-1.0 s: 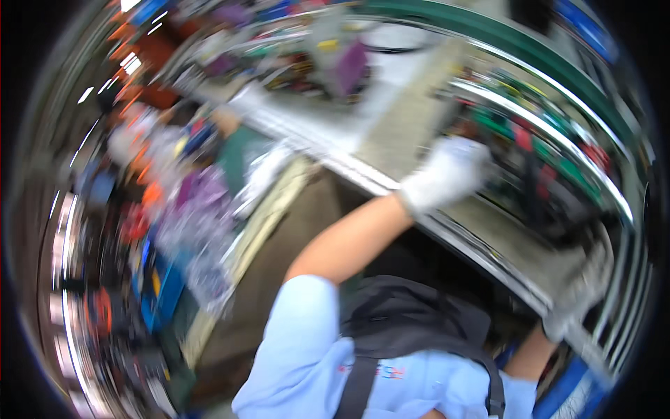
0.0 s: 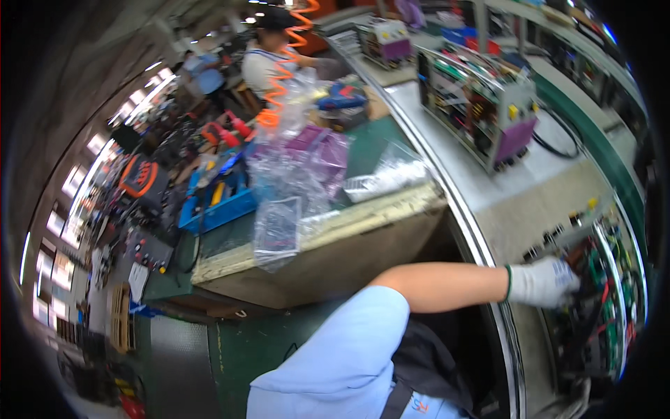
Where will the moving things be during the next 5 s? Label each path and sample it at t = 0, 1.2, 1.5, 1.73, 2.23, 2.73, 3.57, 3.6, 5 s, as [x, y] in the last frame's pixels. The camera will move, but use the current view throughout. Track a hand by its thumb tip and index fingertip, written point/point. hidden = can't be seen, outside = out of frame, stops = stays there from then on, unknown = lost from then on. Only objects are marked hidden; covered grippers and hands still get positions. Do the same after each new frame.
clear plastic bag of label sheets: [387, 176] [387, 176] [387, 176] [387, 176] [387, 176] [389, 195] [380, 194] [380, 194] [388, 191]
left hand: [567, 303]/[563, 293] [557, 282]/[563, 279] [556, 285]/[564, 281] [557, 294]/[564, 294] [480, 250]/[491, 231] [374, 189]/[369, 171] [365, 195]/[361, 175] [365, 194]/[360, 175] [372, 193]/[365, 173]
right hand: [579, 402]/[584, 384] [568, 353]/[570, 342] [568, 352]/[571, 341] [569, 349]/[573, 340] [535, 360]/[539, 351] [478, 251]/[486, 231] [391, 173]/[387, 176] [393, 171]/[388, 176] [409, 167]/[407, 180]

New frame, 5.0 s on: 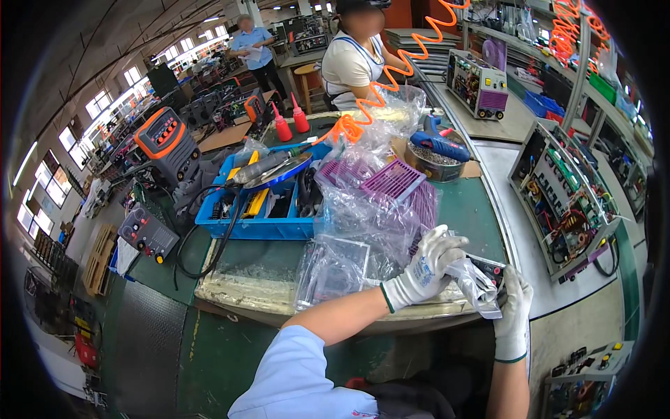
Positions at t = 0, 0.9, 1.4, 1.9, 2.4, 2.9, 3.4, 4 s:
left hand: [453, 272]/[463, 254] [453, 271]/[462, 256] [449, 271]/[460, 258] [450, 267]/[453, 249] [455, 262]/[455, 249] [449, 279]/[466, 248] [475, 268]/[488, 251] [524, 331]/[545, 323]
right hand: [508, 266]/[501, 279] [508, 267]/[503, 283] [507, 264]/[500, 277] [503, 250]/[493, 263] [504, 259]/[495, 266] [518, 305]/[509, 296] outside outside

